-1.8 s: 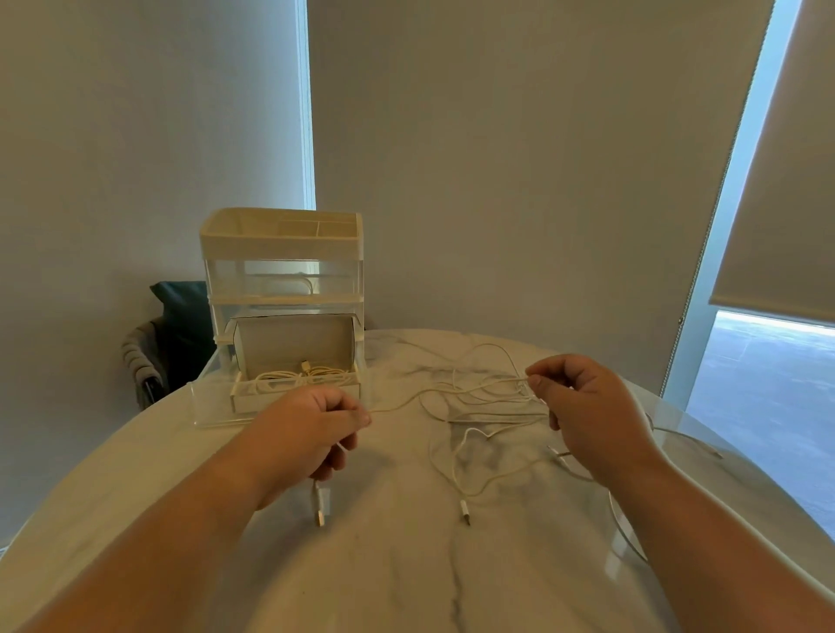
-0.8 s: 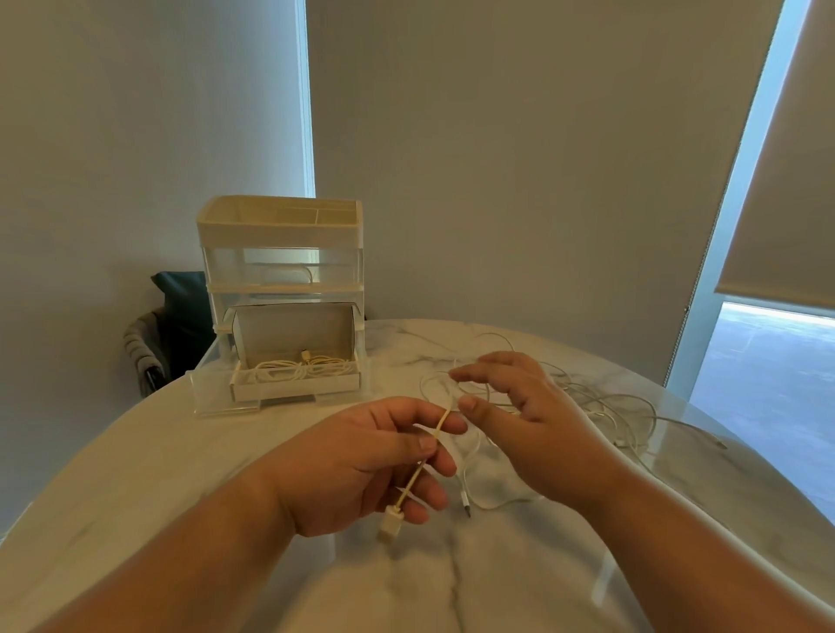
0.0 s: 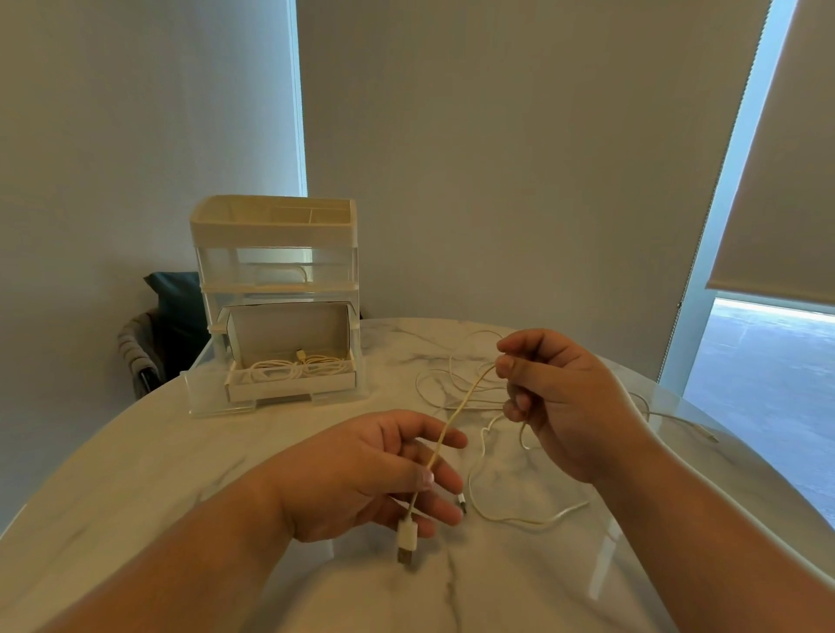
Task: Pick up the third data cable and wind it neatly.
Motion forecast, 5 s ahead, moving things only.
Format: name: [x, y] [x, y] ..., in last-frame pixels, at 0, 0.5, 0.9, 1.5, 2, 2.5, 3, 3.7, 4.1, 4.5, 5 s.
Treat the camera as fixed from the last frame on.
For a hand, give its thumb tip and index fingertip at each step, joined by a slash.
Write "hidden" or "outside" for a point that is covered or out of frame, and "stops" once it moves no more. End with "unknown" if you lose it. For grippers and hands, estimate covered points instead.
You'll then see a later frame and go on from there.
white USB data cable: [470, 394] [468, 402] [473, 403] [471, 400] [457, 409] [397, 421] [375, 416] [424, 428] [446, 407] [440, 422] [452, 415]
left hand: [430, 481]/[463, 449] [446, 490]/[485, 442] [458, 476]/[487, 468] [435, 462]/[472, 457] [440, 475]/[490, 467] [408, 409]/[437, 351] [374, 386]/[396, 347] [385, 405]/[447, 389] [422, 426]/[457, 437] [421, 452]/[457, 467] [450, 433]/[474, 483]
right hand: [496, 367]/[496, 351] [489, 368]/[488, 358] [491, 363]/[495, 355] [496, 357]/[497, 349] [479, 370]/[475, 366] [407, 431]/[409, 463] [388, 489]/[360, 458] [428, 426]/[431, 448] [452, 397]/[445, 408] [446, 409]/[435, 411] [449, 410]/[454, 415]

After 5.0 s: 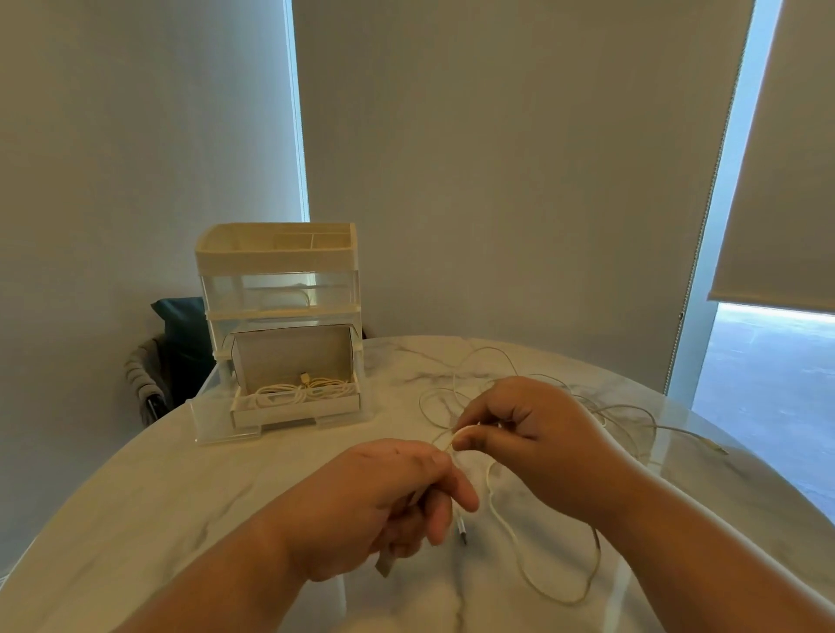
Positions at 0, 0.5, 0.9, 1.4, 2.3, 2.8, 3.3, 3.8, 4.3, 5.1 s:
white USB data cable: [453, 441] [451, 441] [446, 443] [442, 412] [344, 455] [370, 433] [419, 405] [437, 437] [405, 467] [421, 461]
left hand: [451, 459]/[477, 510] [417, 440]/[424, 488] [415, 437]/[422, 484] [406, 414]/[400, 460] [288, 376]/[301, 355] [349, 386]/[387, 366] [414, 418]/[424, 432] [426, 455]/[440, 481] [423, 426]/[465, 444] [426, 450]/[468, 426]
right hand: [450, 435]/[455, 440] [474, 444]/[459, 451] [460, 445]/[445, 466] [477, 419]/[458, 433] [397, 510]/[378, 524] [427, 463]/[416, 476] [461, 433]/[411, 423] [459, 412]/[448, 417] [443, 431]/[455, 453] [481, 416]/[480, 421]

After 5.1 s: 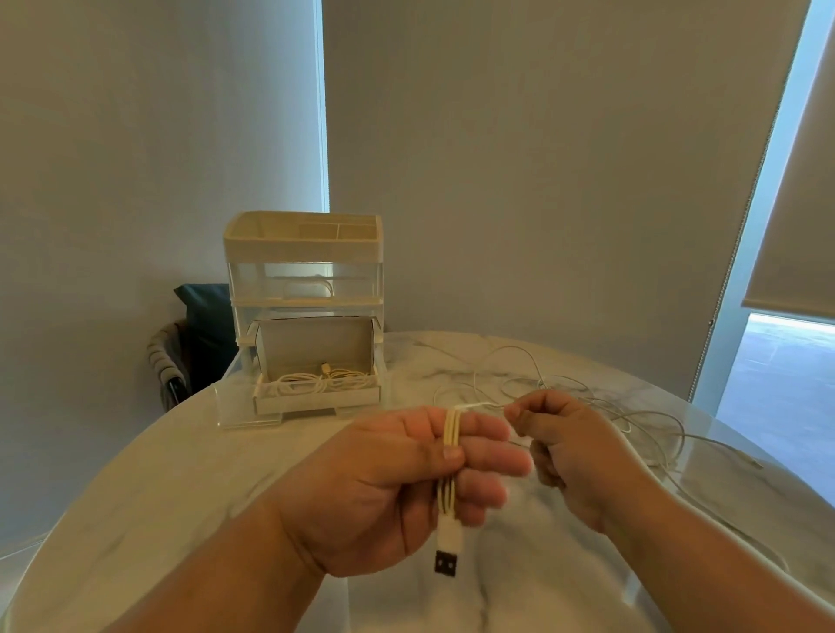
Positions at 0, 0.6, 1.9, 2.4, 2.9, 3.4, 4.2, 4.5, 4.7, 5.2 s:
white USB data cable: [450, 457] [392, 413] [470, 458] [471, 442] [450, 437] [412, 418] [377, 412] [371, 411] [384, 387] [446, 440]
left hand: [461, 445]/[505, 423] [401, 383]/[424, 341] [472, 468]/[498, 490] [469, 422]/[459, 477] [434, 406]/[429, 450] [383, 369]/[383, 390] [371, 388]/[390, 362] [365, 380]/[383, 353] [398, 387]/[424, 358] [453, 444]/[457, 487]
right hand: [508, 414]/[508, 419] [434, 531]/[405, 519] [480, 427]/[474, 430] [483, 455]/[483, 449] [493, 459]/[494, 444] [442, 476]/[430, 482] [432, 513]/[403, 501] [427, 498]/[408, 501] [439, 474]/[442, 493] [465, 446]/[460, 472]

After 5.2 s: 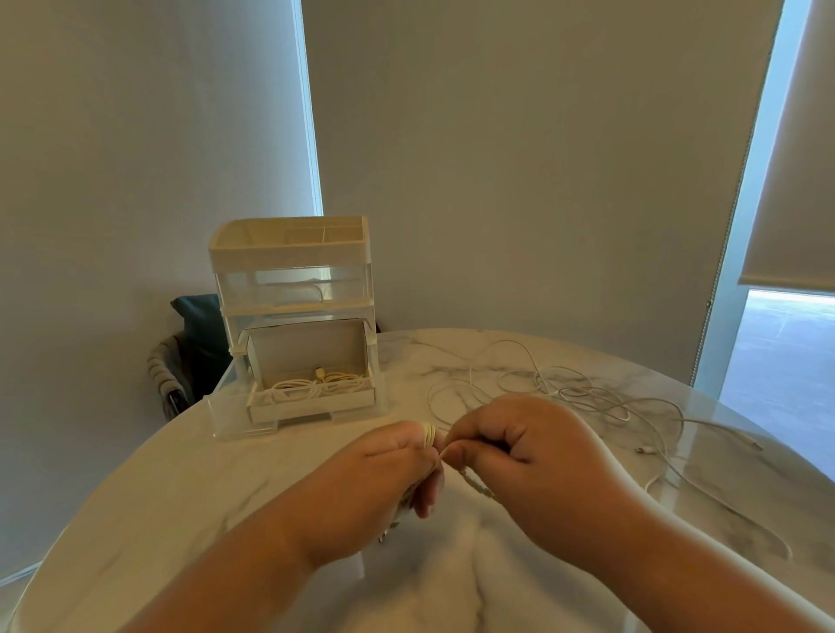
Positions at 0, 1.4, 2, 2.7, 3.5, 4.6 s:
white USB data cable: [432, 441] [419, 426] [396, 446] [420, 410] [416, 490] [396, 496]
left hand: [440, 445]/[446, 487] [398, 391]/[388, 445] [374, 388]/[381, 401] [434, 414]/[462, 437] [425, 426]/[461, 524] [434, 418]/[431, 484]
right hand: [451, 446]/[446, 473] [462, 452]/[449, 432] [409, 502]/[390, 507] [434, 442]/[427, 441] [425, 449]/[432, 460] [415, 455]/[412, 459]

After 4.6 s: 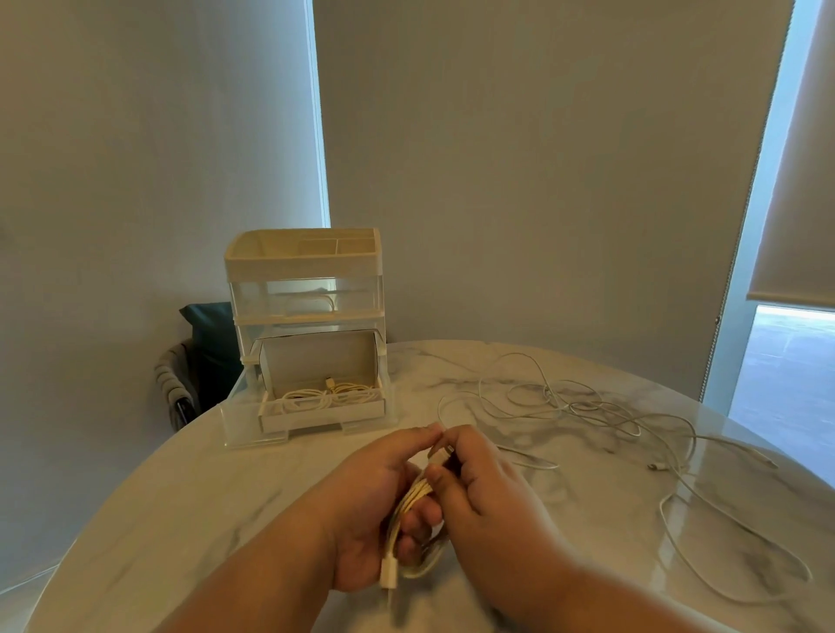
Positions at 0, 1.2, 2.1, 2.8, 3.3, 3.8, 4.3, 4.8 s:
white USB data cable: [412, 509] [458, 487] [445, 479] [452, 482] [448, 480] [442, 477] [451, 478] [456, 468]
left hand: [450, 431]/[448, 498] [454, 445]/[459, 468] [433, 440]/[442, 463] [431, 465]/[462, 463] [432, 455]/[452, 464] [428, 457]/[450, 451] [441, 461]/[469, 460] [430, 457]/[455, 447]
right hand: [431, 468]/[429, 472] [483, 444]/[472, 439] [461, 449]/[456, 445] [481, 446]/[461, 447] [477, 449]/[463, 455] [464, 465]/[457, 459] [466, 457]/[451, 455] [474, 448]/[464, 440]

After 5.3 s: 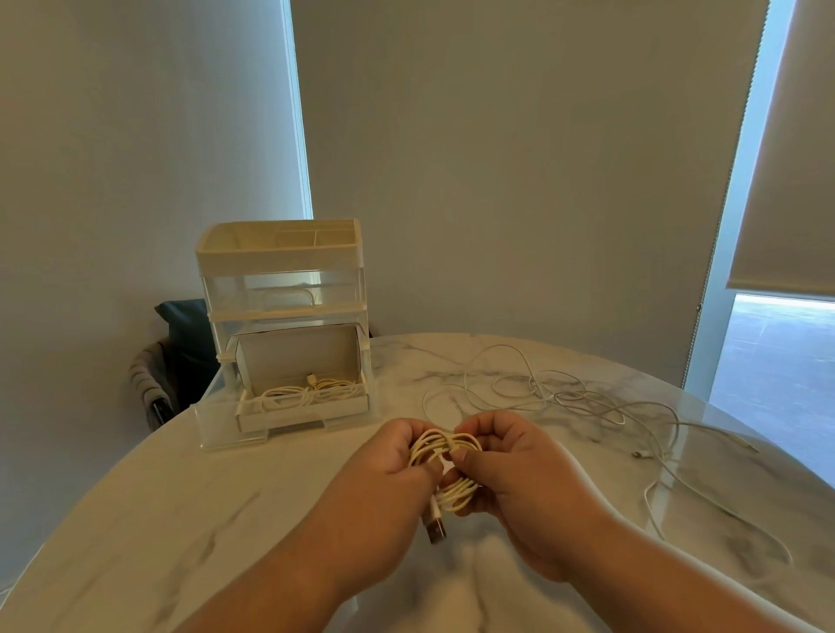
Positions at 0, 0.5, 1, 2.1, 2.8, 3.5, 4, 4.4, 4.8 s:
white USB data cable: [445, 470] [450, 473] [449, 466] [448, 459] [462, 467] [442, 458] [441, 461] [449, 471] [439, 473]
left hand: [439, 461]/[455, 447] [423, 448]/[458, 448] [429, 447]/[444, 433] [424, 442]/[442, 434] [439, 450]/[452, 457] [432, 454]/[435, 441] [444, 466]/[437, 421] [428, 445]/[446, 437] [439, 457]/[450, 443]
right hand: [451, 454]/[450, 439] [451, 468]/[458, 454] [480, 461]/[453, 438] [459, 434]/[462, 426] [473, 415]/[462, 417] [479, 411]/[454, 425] [468, 421]/[455, 432] [463, 427]/[469, 437] [453, 456]/[449, 435]

